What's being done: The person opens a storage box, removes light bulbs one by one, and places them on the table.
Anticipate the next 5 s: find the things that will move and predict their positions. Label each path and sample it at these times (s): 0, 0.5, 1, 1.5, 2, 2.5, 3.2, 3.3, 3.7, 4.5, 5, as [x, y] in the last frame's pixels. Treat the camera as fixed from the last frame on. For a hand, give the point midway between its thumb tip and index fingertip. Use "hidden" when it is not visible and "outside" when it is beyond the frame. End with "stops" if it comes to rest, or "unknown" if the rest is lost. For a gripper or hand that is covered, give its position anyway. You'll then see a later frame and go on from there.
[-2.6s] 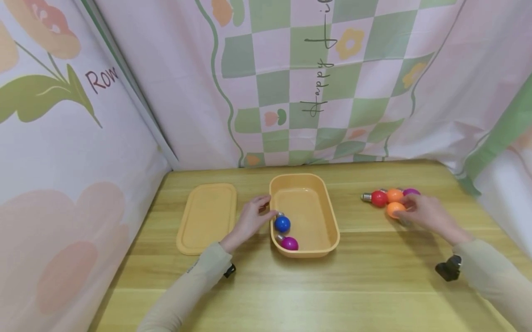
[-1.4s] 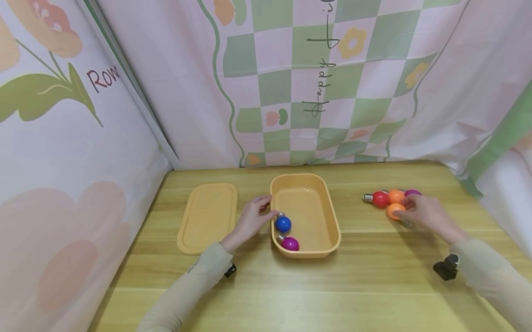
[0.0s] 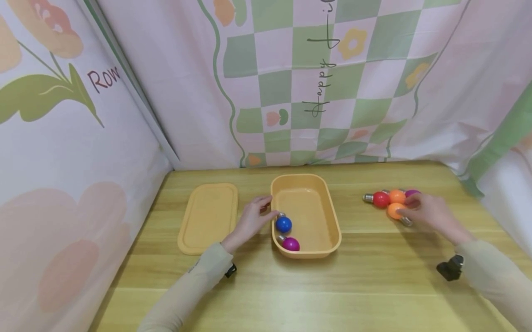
right hand: [410, 205] [409, 202] [391, 203] [371, 204] [350, 207] [334, 209] [317, 211] [315, 211] [308, 208] [300, 216] [297, 221]

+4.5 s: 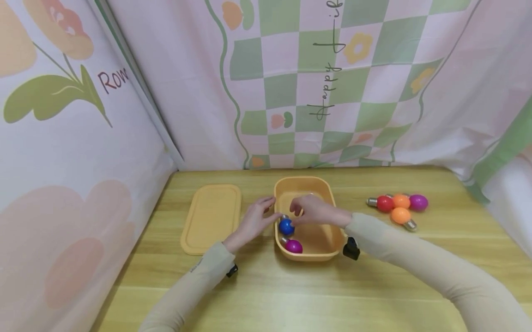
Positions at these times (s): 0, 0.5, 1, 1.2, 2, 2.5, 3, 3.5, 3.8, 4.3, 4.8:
blue light bulb: [287, 226] [286, 225] [289, 222] [289, 222] [289, 220] [288, 218] [287, 219] [290, 215] [295, 214] [305, 212] [321, 208]
right hand: [303, 218] [300, 224] [304, 220] [302, 224] [303, 222] [302, 224] [302, 224] [304, 220] [308, 218] [317, 215] [332, 211]

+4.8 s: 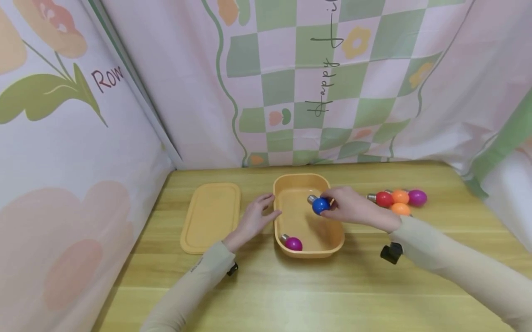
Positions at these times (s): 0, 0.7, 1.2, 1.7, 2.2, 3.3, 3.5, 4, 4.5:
blue light bulb: [320, 206] [348, 201] [370, 204] [393, 206] [410, 211] [429, 215] [429, 217] [425, 217] [422, 217]
right hand: [331, 208] [357, 204] [381, 206] [403, 207] [420, 212] [439, 217] [442, 218] [437, 218] [434, 217]

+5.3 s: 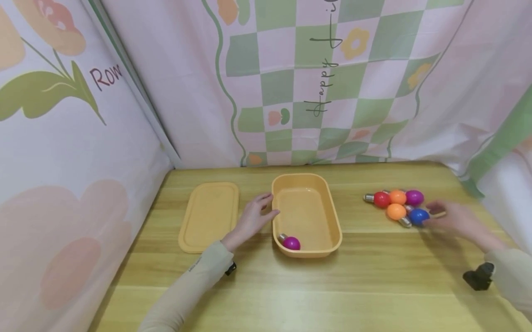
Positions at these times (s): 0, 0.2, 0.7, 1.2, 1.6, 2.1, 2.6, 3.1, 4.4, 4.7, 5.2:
right hand: [436, 215] [437, 212] [424, 203] [398, 202] [375, 202] [352, 205] [337, 212] [323, 218] [302, 237] [303, 242] [303, 244]

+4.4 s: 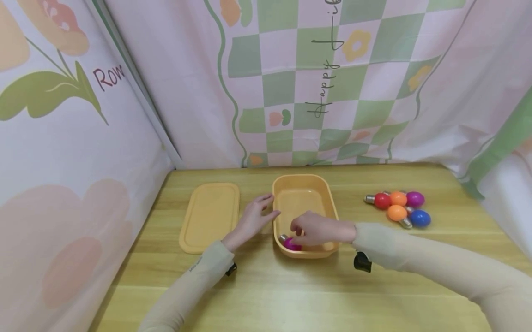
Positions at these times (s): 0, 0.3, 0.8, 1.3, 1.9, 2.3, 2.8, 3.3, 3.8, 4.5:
purple light bulb: [291, 243] [291, 243] [291, 243] [293, 241] [304, 233] [316, 221] [337, 207] [359, 205] [384, 207] [413, 209]
right hand: [302, 237] [304, 243] [303, 244] [304, 244] [315, 235] [326, 223] [346, 209] [369, 205] [394, 205] [425, 206]

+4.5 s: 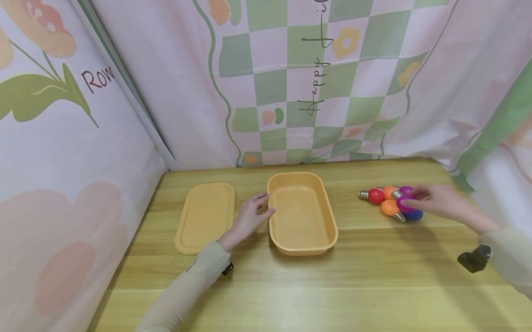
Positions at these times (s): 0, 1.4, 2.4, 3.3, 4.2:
purple light bulb: [406, 204] [435, 208] [431, 211] [430, 211] hidden
right hand: [416, 200] [444, 205] stops

